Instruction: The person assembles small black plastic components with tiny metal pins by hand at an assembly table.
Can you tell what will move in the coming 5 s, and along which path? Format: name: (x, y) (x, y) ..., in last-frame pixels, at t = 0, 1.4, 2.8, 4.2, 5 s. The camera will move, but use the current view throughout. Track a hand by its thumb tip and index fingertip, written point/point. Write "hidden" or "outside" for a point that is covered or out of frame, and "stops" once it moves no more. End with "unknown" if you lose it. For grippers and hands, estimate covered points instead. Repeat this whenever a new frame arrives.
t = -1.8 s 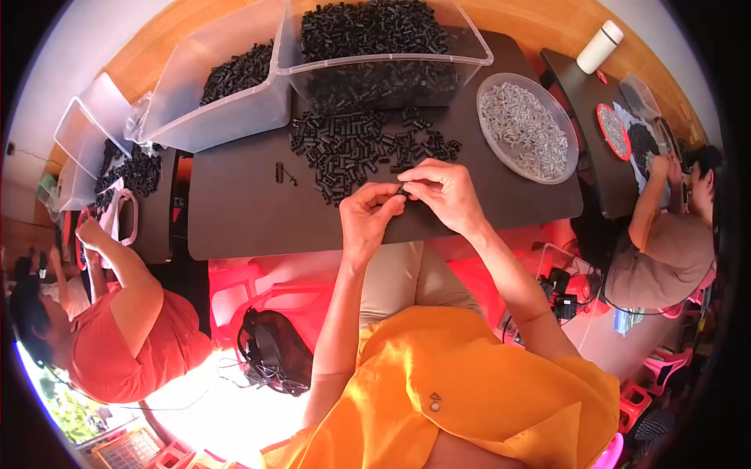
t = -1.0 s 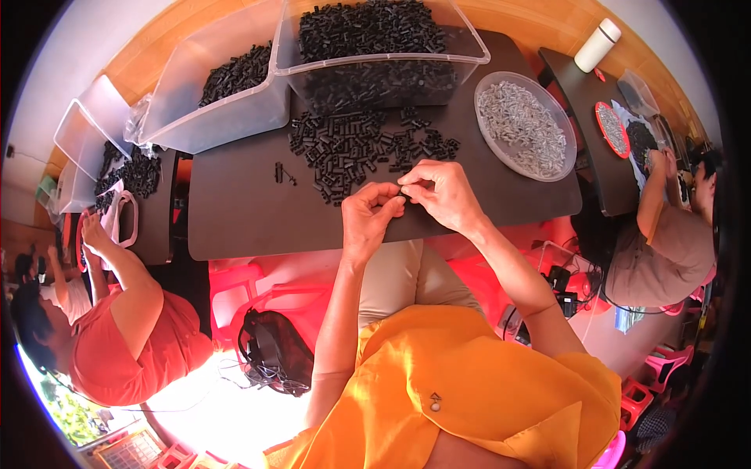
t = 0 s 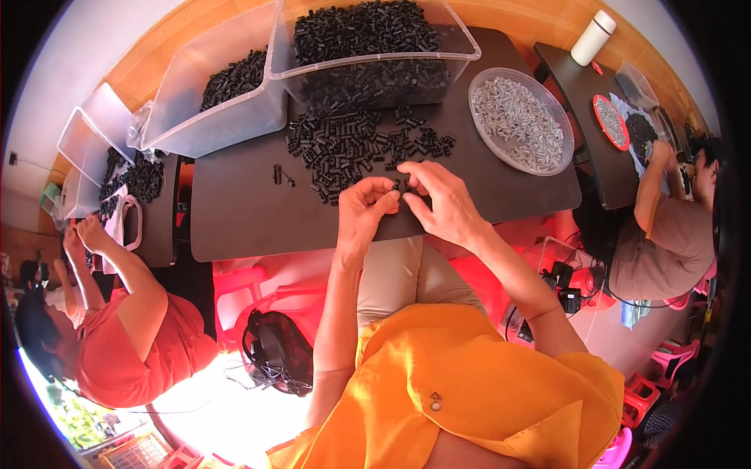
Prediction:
left hand: (395, 193)/(394, 188) (396, 200)/(397, 196) (416, 191)/(414, 179) (458, 153)/(464, 146) (508, 124)/(506, 124)
right hand: (406, 195)/(404, 168) (395, 205)/(414, 193) (426, 198)/(425, 188) (516, 129)/(512, 124) (514, 132)/(516, 127)

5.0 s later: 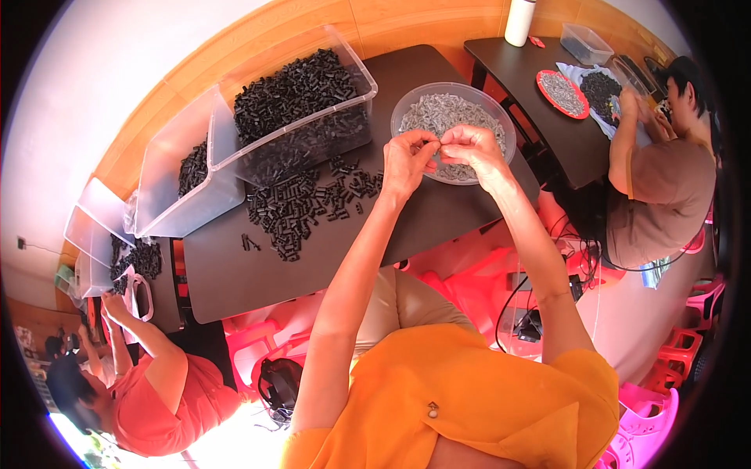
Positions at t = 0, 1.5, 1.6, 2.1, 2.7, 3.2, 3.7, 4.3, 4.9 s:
small black plastic component: hidden (383, 245) (376, 247) (355, 236) (353, 236) (353, 235) (350, 238) (356, 237) (358, 237)
tiny metal pin: (440, 144) (384, 243) hidden hidden hidden hidden hidden hidden hidden
left hand: (436, 142)/(436, 142) (390, 247)/(382, 243) (384, 249)/(376, 245) (360, 238)/(351, 235) (359, 238)/(350, 236) (358, 238)/(351, 236) (355, 237)/(349, 237) (361, 241)/(353, 236) (363, 243)/(358, 237)
right hand: (444, 148)/(445, 143) (391, 243)/(388, 240) (385, 243)/(381, 242) (361, 186)/(361, 184) (363, 183)/(365, 180) (373, 160)/(377, 159) (417, 194)/(413, 184) (373, 223)/(369, 215) (362, 230)/(357, 225)

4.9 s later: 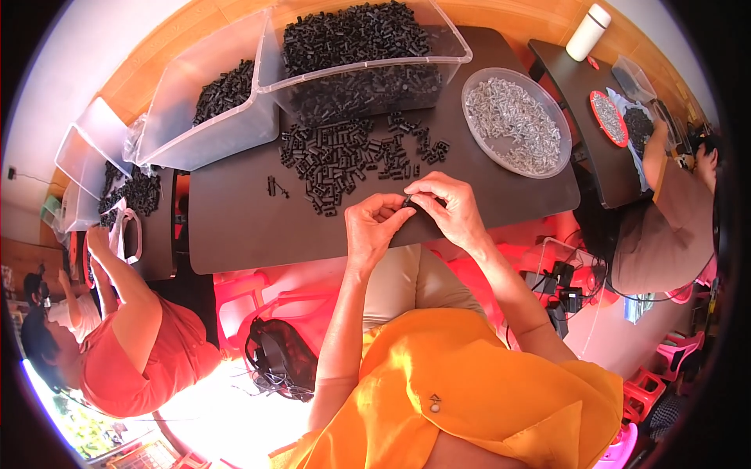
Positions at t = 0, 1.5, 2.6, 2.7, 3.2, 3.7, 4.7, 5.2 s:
left hand: (408, 210)/(403, 202) (408, 210)/(403, 206) (412, 209)/(407, 203) (413, 214)/(406, 208) (408, 218)/(404, 213) (401, 213)/(404, 210) (200, 81)/(175, 75) (390, 189)/(388, 176)
right hand: (415, 196)/(411, 190) (414, 202)/(413, 198) (409, 215)/(422, 200) (410, 213)/(422, 202) (408, 216)/(421, 205) (406, 217)/(422, 204) (440, 145)/(450, 158) (415, 177)/(419, 164)

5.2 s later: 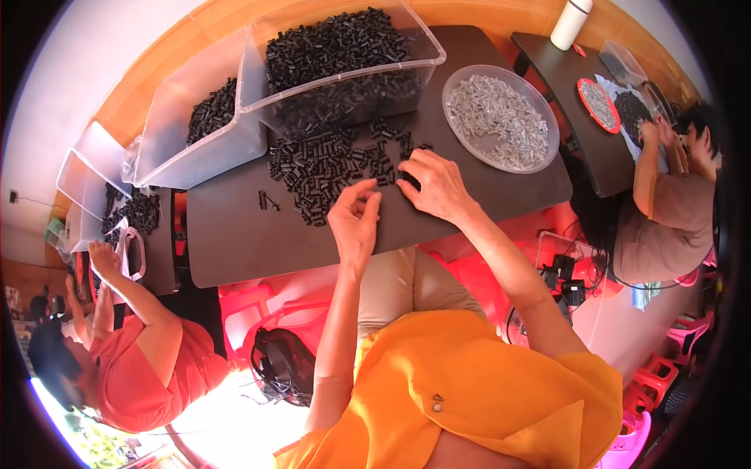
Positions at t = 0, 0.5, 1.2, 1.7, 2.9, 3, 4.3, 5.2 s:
small black plastic component: (400, 175) (397, 200) stops
left hand: (378, 195)/(375, 182) (398, 211)/(397, 190) (399, 207)/(398, 195) (398, 204)/(397, 193) (405, 206)/(402, 198) (405, 206)/(402, 198) (403, 203)/(402, 195) (400, 202)/(398, 192)
right hand: (402, 181)/(405, 168) (409, 197)/(405, 192) (503, 130)/(499, 127) (480, 145)/(478, 144) (411, 198)/(415, 192) (411, 197)/(415, 191) (414, 165)/(416, 160) (413, 174)/(406, 170)

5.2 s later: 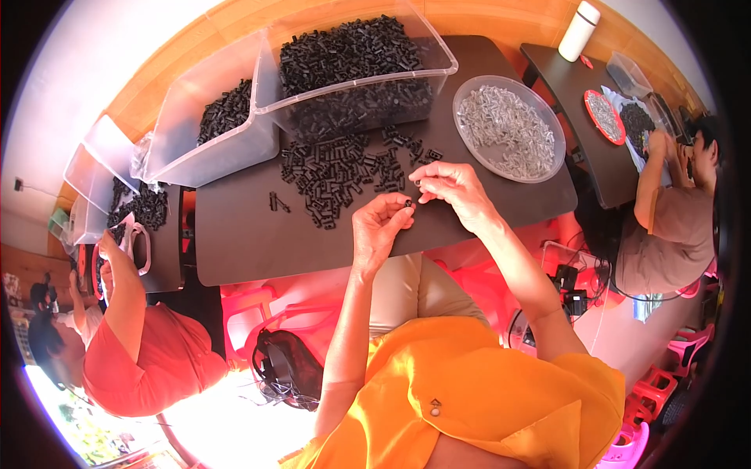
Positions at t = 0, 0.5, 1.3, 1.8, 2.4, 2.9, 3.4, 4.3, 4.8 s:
left hand: (409, 208)/(407, 199) (411, 212)/(410, 202) (415, 214)/(412, 207) (412, 209)/(409, 202) (414, 208)/(410, 201) (407, 209)/(411, 203) (408, 210)/(411, 206) (385, 193)/(387, 186) (225, 97)/(201, 88)
right hand: (423, 181)/(415, 177) (420, 201)/(421, 190) (421, 202)/(420, 191) (420, 207)/(416, 192) (419, 214)/(425, 199) (416, 211)/(426, 200) (414, 214)/(425, 202) (410, 203)/(427, 195) (451, 155)/(454, 157)

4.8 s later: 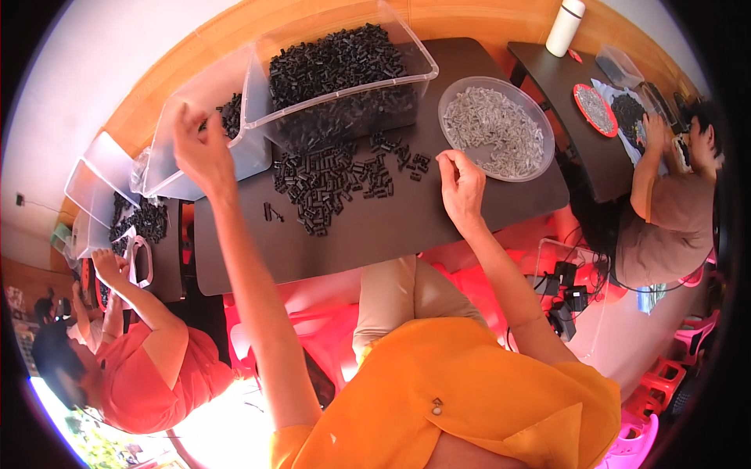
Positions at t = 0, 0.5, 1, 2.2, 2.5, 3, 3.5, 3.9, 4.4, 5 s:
small black plastic component: hidden (409, 177) (407, 202) (402, 199) (396, 192) hidden hidden hidden hidden hidden
tiny metal pin: hidden hidden hidden hidden (475, 138) (478, 134) (479, 134) (483, 130) (485, 132) (495, 129)
left hand: (214, 114)/(191, 106) (385, 200)/(381, 185) (410, 209)/(408, 196) (403, 204)/(403, 196) (398, 196)/(399, 185) (471, 130)/(473, 128) (475, 130)/(473, 130) (474, 126)/(473, 128) (479, 128)/(478, 127) (481, 130)/(478, 131)
right hand: (438, 159)/(441, 160) (417, 180)/(418, 175) (416, 203)/(410, 201) (471, 146)/(475, 144) (475, 139)/(476, 141) (486, 133)/(479, 137) (485, 134)/(483, 131) (485, 134)/(491, 132) (489, 135)/(492, 130) (499, 130)/(503, 123)

